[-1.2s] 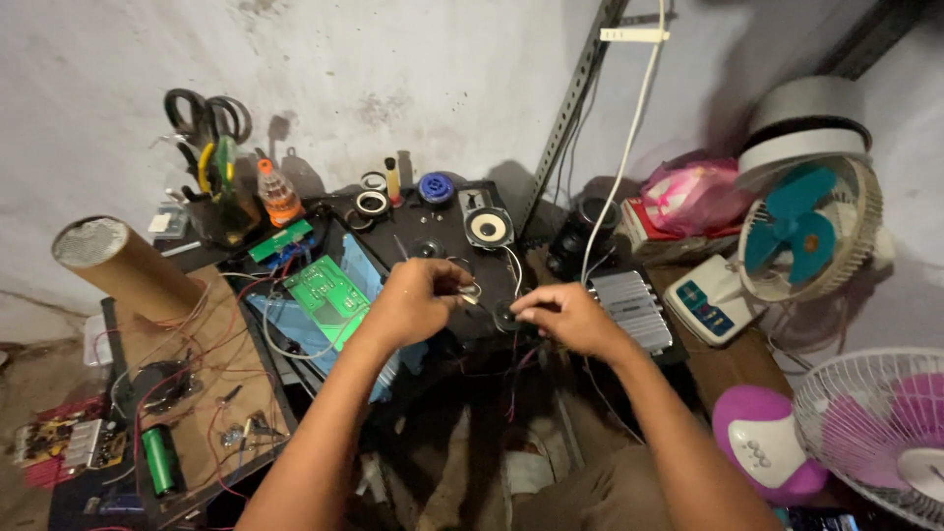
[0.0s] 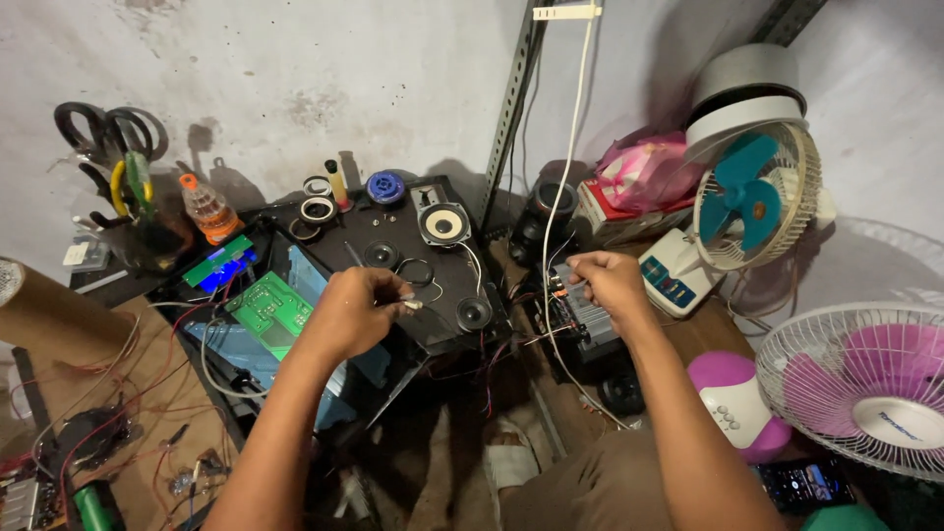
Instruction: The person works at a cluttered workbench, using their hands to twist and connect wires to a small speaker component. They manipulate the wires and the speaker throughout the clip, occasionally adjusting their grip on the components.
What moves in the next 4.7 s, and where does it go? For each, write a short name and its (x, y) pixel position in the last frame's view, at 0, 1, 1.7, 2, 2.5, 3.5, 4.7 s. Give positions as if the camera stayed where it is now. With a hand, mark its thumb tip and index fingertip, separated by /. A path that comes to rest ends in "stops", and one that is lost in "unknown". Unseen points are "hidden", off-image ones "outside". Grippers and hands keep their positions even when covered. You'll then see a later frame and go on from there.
grey cable with white plugs: (410, 305) (421, 313) (416, 311) (414, 310) (404, 313) (403, 346) (403, 346)
thin red and white amplifier wire: (534, 339) (529, 341) (519, 345) (517, 353) stops
left hand: (402, 309)/(406, 297) (411, 317)/(417, 305) (419, 311)/(421, 303) (414, 311)/(420, 304) (407, 314)/(412, 303) (401, 320)/(412, 312) (269, 236)/(271, 206)
right hand: (574, 264)/(571, 260) (544, 324)/(539, 330) (530, 320)/(525, 327) (485, 299)/(483, 276) (483, 274)/(483, 266) (490, 284)/(489, 276) (490, 285)/(492, 275)

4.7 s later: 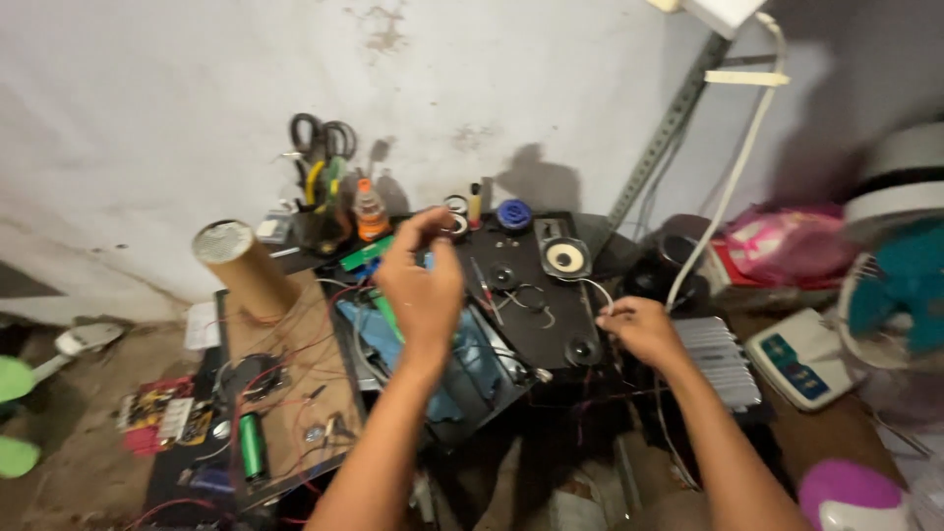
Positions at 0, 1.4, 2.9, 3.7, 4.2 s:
white speaker wire: (599, 289) (586, 284) (561, 327) stops
left hand: (438, 240)/(450, 215) (587, 308)/(579, 335) (491, 349)/(482, 346) (523, 342)/(520, 340) (539, 319)/(532, 317)
right hand: (599, 324)/(601, 316) (599, 301)/(601, 307) (564, 362)/(558, 360) outside/(550, 509) (780, 490)/(769, 502)

